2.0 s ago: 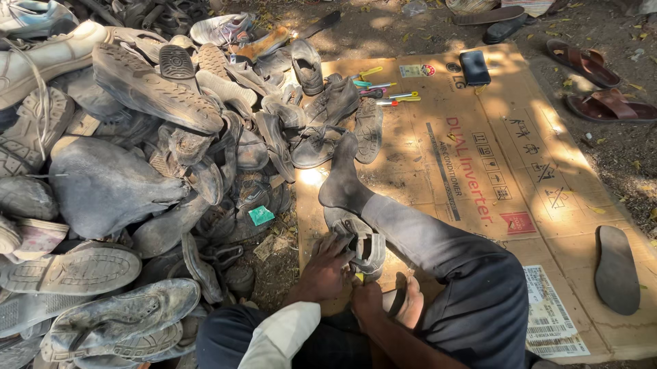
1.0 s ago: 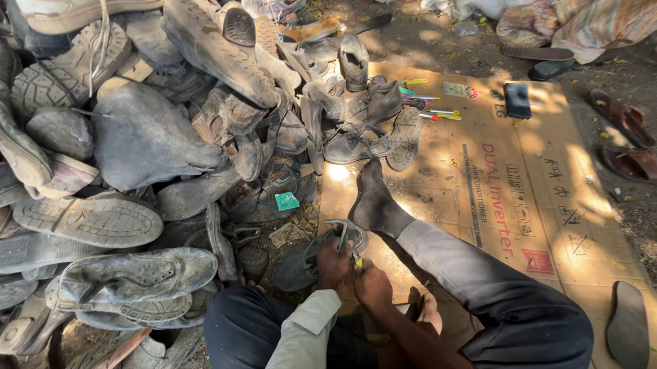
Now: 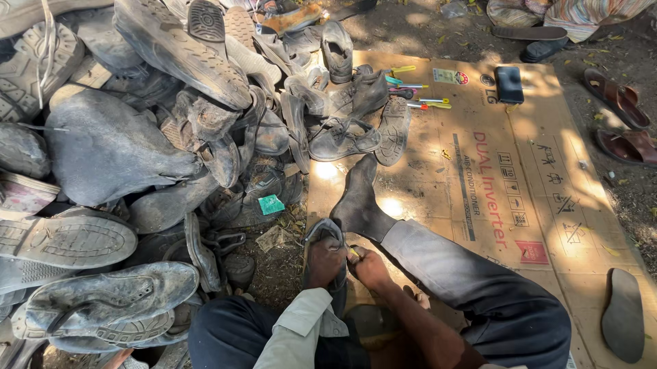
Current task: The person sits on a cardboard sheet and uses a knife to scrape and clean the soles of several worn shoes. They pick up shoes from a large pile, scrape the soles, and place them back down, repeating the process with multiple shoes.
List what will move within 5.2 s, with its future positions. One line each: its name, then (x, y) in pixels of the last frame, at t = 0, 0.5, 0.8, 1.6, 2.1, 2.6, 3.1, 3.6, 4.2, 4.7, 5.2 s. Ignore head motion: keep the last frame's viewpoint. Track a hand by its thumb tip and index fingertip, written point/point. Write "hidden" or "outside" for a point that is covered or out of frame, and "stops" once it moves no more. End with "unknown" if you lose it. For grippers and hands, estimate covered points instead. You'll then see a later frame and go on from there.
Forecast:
yellow-handled knife: (352, 253) (355, 274) (352, 269) (365, 309) (359, 295) (373, 321) (364, 312) (357, 314) hidden hidden hidden
dark grey sneaker with pale collar: (324, 256) (324, 256) (324, 258) (324, 252) (330, 254) (333, 250) (331, 262) (319, 273) (310, 258) (314, 263) (308, 267)
left hand: (347, 255)/(340, 254) (337, 245)/(335, 247) (334, 245)/(333, 249) (326, 241)/(324, 243) (356, 271)/(324, 240) (356, 261)/(319, 240) (343, 254)/(328, 246) (304, 265)/(306, 264) (318, 261)/(289, 267) (319, 262)/(288, 271) (315, 266)/(290, 279)
right hand: (353, 262)/(351, 259) (357, 280)/(362, 279) (353, 278)/(360, 275) (367, 319)/(369, 318) (358, 297)/(358, 289) (372, 326)/(373, 329) (362, 319)/(369, 321) (355, 319)/(362, 320) (333, 248)/(335, 251) (356, 279)/(361, 283) (375, 303)/(375, 301)

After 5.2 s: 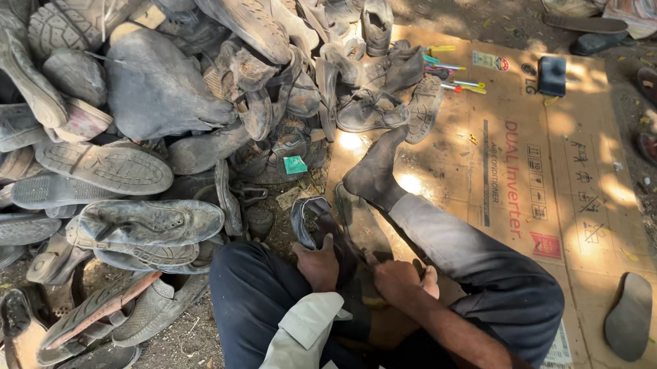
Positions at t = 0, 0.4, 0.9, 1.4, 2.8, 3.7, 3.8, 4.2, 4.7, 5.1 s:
yellow-handled knife: hidden (375, 302) (391, 258) (365, 244) (383, 151) (399, 246) (400, 252) (382, 257) (400, 260) (381, 254)
dark grey sneaker with pale collar: (323, 236) (320, 244) (318, 239) (316, 232) (321, 211) (438, 250) outside hidden hidden hidden
dark sole with red patch: (359, 225) (359, 225) (359, 225) (359, 225) (359, 225) (359, 225) (359, 225) (355, 235) (227, 280) hidden
left hand: (330, 235)/(305, 244) (328, 243)/(305, 256) (327, 240)/(300, 239) (334, 248)/(309, 240) (340, 247)/(310, 244) (359, 255)/(347, 251) (372, 259)/(357, 253) (359, 257)/(343, 252) (204, 348)/(200, 325) (84, 338)/(32, 332)
right hand: (381, 279)/(382, 278) (379, 286)/(382, 284) (387, 269)/(400, 264) (373, 255)/(376, 249) (365, 166)/(368, 163) (389, 259)/(389, 264) (388, 260)/(388, 262) (368, 270)/(373, 271) (382, 273)/(387, 274) (369, 269)/(375, 266)

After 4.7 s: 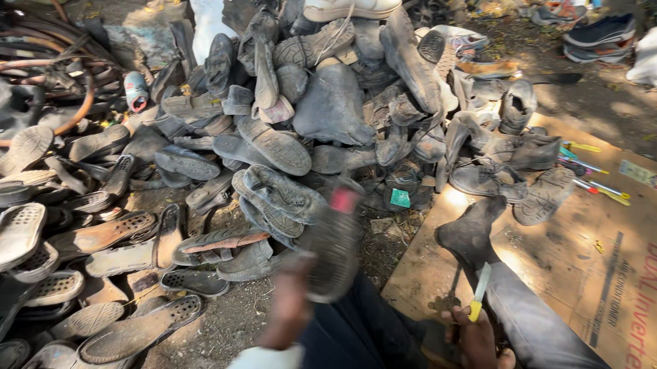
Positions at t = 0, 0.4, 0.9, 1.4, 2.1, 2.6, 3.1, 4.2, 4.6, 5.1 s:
yellow-handled knife: (477, 303) (459, 292) (461, 293) (452, 287) (462, 283) (460, 271) (551, 226) outside (486, 230) (486, 287)
tan-brown loafer: (221, 244) (221, 244) (229, 239) (374, 248) (426, 263) (412, 287) (441, 299) (387, 249) (403, 276) (448, 273)
grid-patterned sole: hidden hidden hidden hidden hidden hidden hidden (580, 265) (410, 199) hidden
left hand: (300, 282)/(307, 262) (227, 238)/(206, 217) (208, 246)/(206, 247) (347, 253)/(352, 255) (424, 269)/(436, 278) (419, 299)/(409, 295) (393, 331)/(393, 328) (371, 277)/(369, 278) (404, 281)/(408, 276) (425, 297)/(428, 294)
right hand: (455, 308)/(459, 311) (442, 300)/(448, 301) (444, 301)/(449, 302) (434, 291)/(433, 302) (437, 286)/(449, 286) (440, 274)/(445, 283) (526, 230)/(536, 241) outside (446, 232)/(446, 232) (458, 283)/(460, 279)

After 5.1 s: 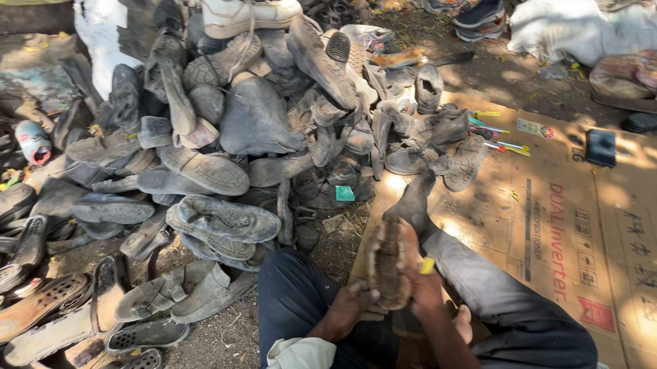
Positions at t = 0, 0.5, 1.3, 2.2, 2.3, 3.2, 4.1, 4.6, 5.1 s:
yellow-handled knife: (427, 265) (429, 276) (432, 291) (391, 258) (387, 255) (399, 271) (393, 296) (403, 291) (410, 277)
small dusty grey shoe: (284, 211) (292, 191) (385, 252) (385, 243) (384, 241) (395, 243) (404, 258) (410, 251) (388, 249)
left hand: (375, 290)/(379, 286) (298, 199)/(286, 199) (386, 277)/(378, 250) (384, 259)/(382, 256) (382, 258)/(381, 257) (397, 255)/(395, 253) (405, 253)/(406, 252) (391, 263)/(402, 260) (413, 263)/(408, 259)
right hand: (403, 268)/(405, 264) (529, 294)/(521, 292) (423, 295)/(416, 308) (393, 263)/(398, 265) (393, 264)/(397, 264) (395, 281)/(398, 284) (388, 292)/(392, 293) (398, 291)/(400, 297) (408, 279)/(411, 282)

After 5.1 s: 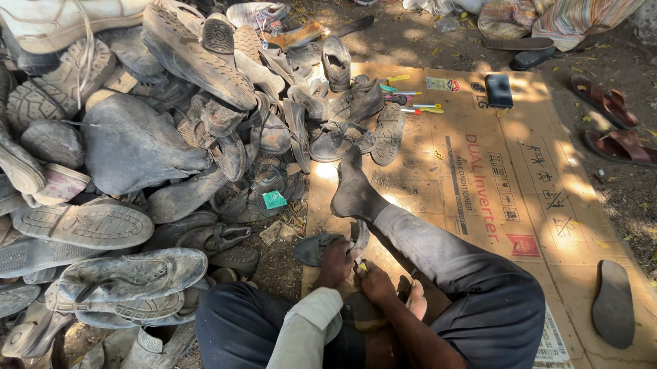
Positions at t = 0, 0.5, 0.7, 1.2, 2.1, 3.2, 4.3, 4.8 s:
yellow-handled knife: (361, 265) (350, 265) (353, 252) (351, 251) (336, 283) (353, 291) (362, 249) hidden
small dusty grey shoe: (331, 247) (327, 241) (326, 234) (328, 229) (328, 232) (326, 245) (311, 244) (316, 250)
left hand: (359, 254)/(354, 251) (342, 232)/(342, 232) (339, 220)/(341, 229) (340, 243)/(337, 239) (329, 233)/(329, 230) (350, 271)/(345, 269) (341, 249)/(324, 230) (336, 246)/(331, 244)
right hand: (360, 269)/(364, 270) (350, 272)/(354, 273) (349, 257)/(355, 259) (349, 252)/(353, 257) (333, 293)/(333, 301) (350, 296)/(350, 303) (365, 258)/(372, 254) (356, 265)/(354, 255)

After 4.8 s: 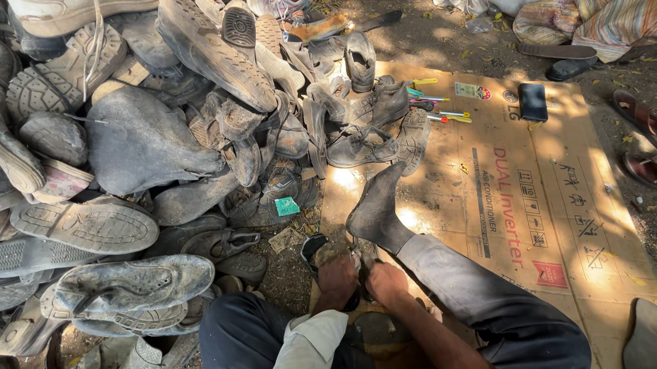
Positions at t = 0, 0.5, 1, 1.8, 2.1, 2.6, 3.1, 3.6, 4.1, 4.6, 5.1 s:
yellow-handled knife: hidden hidden hidden (398, 307) (420, 301) (410, 286) (395, 288) (405, 289) (405, 291) (393, 294) (398, 295)
small dusty grey shoe: (328, 261) (327, 281) (332, 307) (379, 260) hidden hidden hidden hidden hidden hidden hidden
small worn sole: (364, 256) (364, 256) (364, 256) (364, 256) (364, 256) (331, 271) hidden hidden hidden hidden hidden
flattened dusty blue-grey shoe: (134, 284) (134, 284) (134, 284) (134, 284) (134, 284) (134, 284) (134, 284) (252, 255) (336, 248) (342, 245) (350, 240)
left hand: (351, 259)/(345, 256) (352, 267)/(339, 265) (353, 287)/(344, 284) (328, 244)/(320, 249) (523, 357)/(506, 312) (328, 303)/(327, 290) outside/(68, 323) (241, 298)/(234, 281) (347, 279)/(341, 273) (346, 281)/(319, 251) (349, 267)/(334, 241)
right hand: (370, 280)/(368, 268) (385, 310)/(387, 316) (403, 308)/(406, 307) (403, 316)/(407, 314) (419, 307)/(417, 292) (413, 297)/(413, 280) (399, 301)/(402, 284) (408, 302)/(409, 283) (407, 304)/(408, 284) (396, 306)/(396, 293) (399, 305)/(404, 294)

